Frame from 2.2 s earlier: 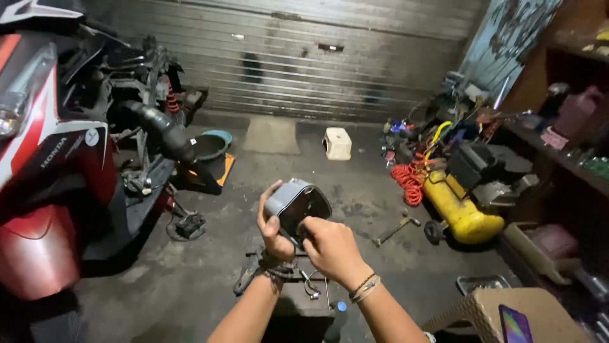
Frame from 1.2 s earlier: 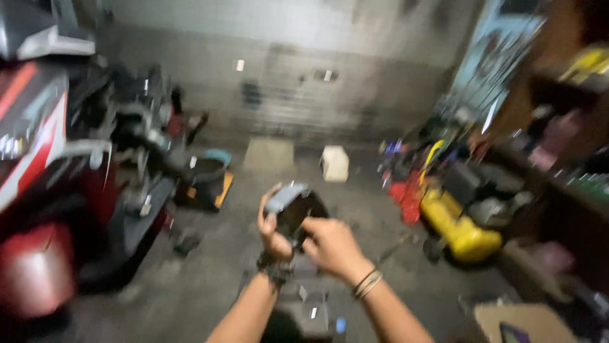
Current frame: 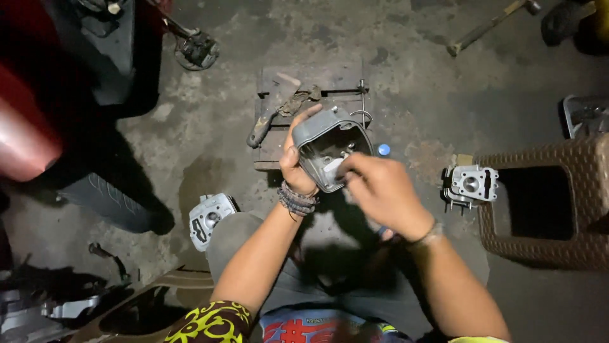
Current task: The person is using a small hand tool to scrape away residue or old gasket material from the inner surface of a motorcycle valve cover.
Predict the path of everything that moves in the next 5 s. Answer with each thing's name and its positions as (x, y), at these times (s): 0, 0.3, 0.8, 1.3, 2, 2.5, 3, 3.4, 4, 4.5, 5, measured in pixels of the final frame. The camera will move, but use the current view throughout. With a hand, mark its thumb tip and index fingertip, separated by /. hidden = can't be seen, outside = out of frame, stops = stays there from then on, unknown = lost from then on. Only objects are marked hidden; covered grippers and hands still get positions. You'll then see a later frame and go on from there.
gray metal valve cover: (332, 149) (327, 164) (318, 175) (310, 176) (301, 179) (312, 183) (309, 178) (307, 178) (314, 178) stops
small gray scraping tool: (341, 177) (325, 187) (325, 188) (314, 191) (310, 196) (310, 197) (307, 203) (323, 196) (306, 204) (314, 202) (309, 197)
left hand: (294, 152)/(315, 104) (296, 173)/(313, 125) (295, 176)/(306, 137) (277, 174)/(296, 138) (262, 182)/(284, 138) (282, 192)/(301, 142) (273, 183)/(290, 138) (274, 181)/(293, 137) (288, 185)/(299, 138) (279, 170)/(303, 139) (282, 169)/(302, 138)
right hand: (352, 179)/(344, 175) (335, 195)/(329, 193) (334, 189)/(326, 188) (322, 194)/(318, 192) (323, 211)/(312, 197) (323, 207)/(311, 193) (322, 215)/(308, 208) (333, 199)/(321, 196) (318, 208)/(307, 204) (326, 209)/(320, 202) (322, 203)/(316, 201)

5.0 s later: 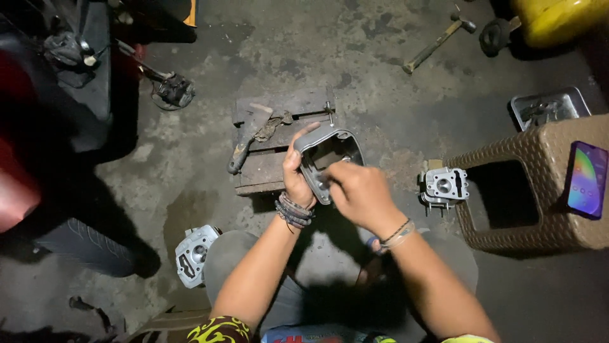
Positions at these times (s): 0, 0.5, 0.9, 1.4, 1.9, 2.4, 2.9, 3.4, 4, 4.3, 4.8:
small gray scraping tool: (324, 179) (320, 181) (321, 183) (334, 182) (339, 165) (336, 175) (334, 172) (331, 175) (335, 168) (346, 168) (339, 166)
left hand: (295, 152)/(314, 121) (294, 159)/(305, 119) (301, 164)/(312, 119) (297, 166)/(312, 120) (289, 148)/(305, 123) (297, 141)/(307, 130) (305, 150)/(305, 126) (300, 146)/(301, 126) (309, 149)/(308, 131) (299, 147)/(302, 130) (313, 152)/(312, 133)
right hand: (336, 185)/(330, 184) (331, 191)/(327, 189) (332, 195)/(323, 187) (344, 183)/(336, 181) (350, 167)/(341, 163) (343, 185)/(346, 177) (346, 183)/(342, 173) (343, 182)/(341, 181) (348, 184)/(345, 175) (350, 172)/(358, 169) (349, 166)/(353, 168)

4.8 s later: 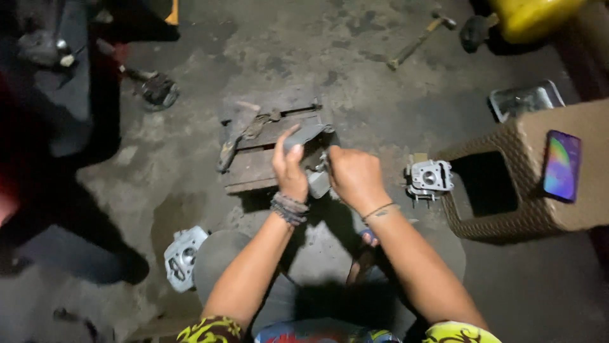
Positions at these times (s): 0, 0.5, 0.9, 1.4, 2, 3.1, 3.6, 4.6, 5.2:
gray metal valve cover: (312, 156) (305, 149) (309, 154) (305, 152) (299, 149) (310, 155) stops
small gray scraping tool: (325, 162) (322, 154) (328, 159) (319, 161) (318, 157) (327, 161) (335, 155) (329, 154) (320, 158)
left hand: (299, 148)/(297, 130) (283, 140)/(286, 116) (280, 140)/(287, 121) (281, 140)/(286, 120) (281, 147)/(277, 120) (288, 144)/(291, 123) (271, 138)/(285, 122) (286, 145)/(289, 126) (300, 150)/(288, 122)
right hand: (335, 162)/(339, 163) (332, 162)/(335, 158) (335, 160)/(341, 161) (326, 167)/(331, 166) (326, 162)/(333, 163) (336, 155)/(346, 160) (342, 159)/(348, 153) (337, 155)/(340, 160) (328, 164)/(338, 167)

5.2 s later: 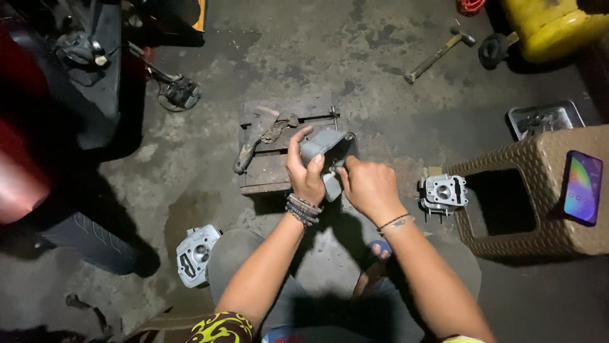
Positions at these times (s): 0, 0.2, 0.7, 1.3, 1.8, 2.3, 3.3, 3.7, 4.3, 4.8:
gray metal valve cover: (327, 159) (329, 163) (326, 161) (330, 162) (328, 163) (337, 168) (338, 171) (341, 172) (338, 164) (343, 169)
small gray scraping tool: (339, 166) (346, 167) (350, 170) (347, 173) (350, 174) (336, 179) (332, 166) (335, 161) (328, 168) (332, 171)
left hand: (322, 156)/(311, 128) (315, 154)/(312, 128) (297, 148)/(302, 130) (307, 149)/(311, 129) (291, 148)/(312, 138) (303, 140)/(327, 145) (312, 148)/(325, 150) (319, 148)/(329, 147) (303, 145)/(321, 141) (311, 147)/(327, 133)
right hand: (346, 172)/(356, 175) (358, 162)/(366, 172) (362, 160)/(368, 170) (352, 177)/(358, 177) (352, 177)/(360, 180) (343, 179)/(341, 179) (338, 173)/(338, 169) (346, 166)/(346, 161) (332, 174)/(329, 166) (338, 175)/(334, 169)

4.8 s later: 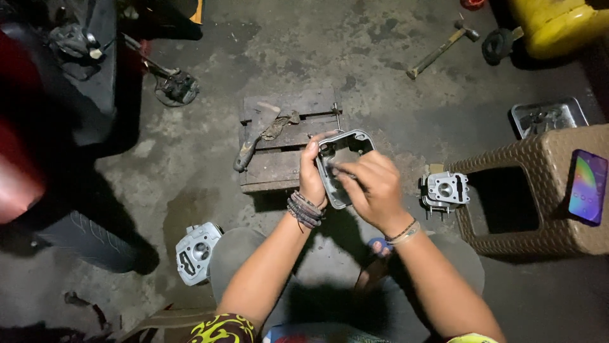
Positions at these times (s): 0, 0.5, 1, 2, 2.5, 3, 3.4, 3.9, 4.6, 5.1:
gray metal valve cover: (344, 167) (345, 171) (343, 172) (352, 192) (346, 187) (349, 192) (340, 181) (342, 180) (337, 170) (341, 174)
small gray scraping tool: (334, 170) (332, 184) (335, 181) (356, 167) (359, 176) (363, 167) (347, 169) (351, 173) (349, 182) (339, 182)
left hand: (312, 143)/(329, 129) (311, 144)/(334, 135) (309, 149)/(330, 144) (320, 156)/(340, 160) (318, 153)/(342, 160) (329, 159)/(345, 158) (312, 157)/(329, 146) (317, 157)/(333, 146) (299, 146)/(328, 144) (313, 145)/(328, 145)
right hand: (340, 173)/(336, 167) (333, 187)/(334, 185) (341, 183)/(334, 182) (358, 179)/(355, 167) (362, 182)/(360, 172) (359, 166)/(362, 171) (349, 179)/(352, 168) (347, 175)/(347, 166) (349, 184)/(345, 171) (336, 188)/(338, 182)

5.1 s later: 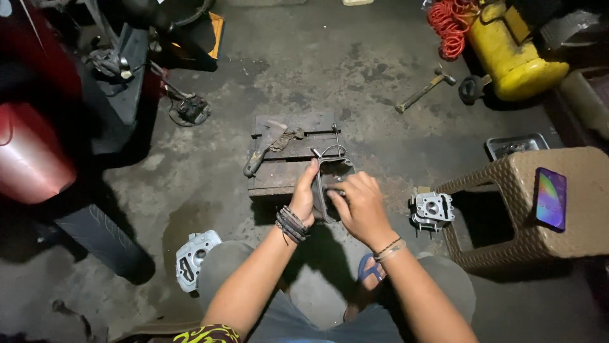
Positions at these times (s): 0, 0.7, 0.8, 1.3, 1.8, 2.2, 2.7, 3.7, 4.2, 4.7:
small gray scraping tool: (330, 190) (327, 207) (326, 190) (323, 191) (321, 191) (325, 203) (325, 206) (323, 216) (335, 185) (338, 183)
left hand: (307, 160)/(321, 161) (284, 158)/(317, 158) (288, 155)/(322, 159) (296, 161)/(329, 165) (301, 160)/(329, 158) (295, 160)/(326, 153) (297, 160)/(328, 154) (301, 163)/(329, 158) (292, 163)/(326, 166) (293, 163)/(330, 170)
right hand: (328, 194)/(330, 190) (329, 207)/(328, 202) (334, 197)/(328, 185) (326, 199)/(321, 184) (323, 201)/(320, 189) (331, 206)/(328, 201) (331, 208)/(331, 208) (325, 220)/(330, 223) (335, 195)/(337, 181) (341, 192)/(346, 183)

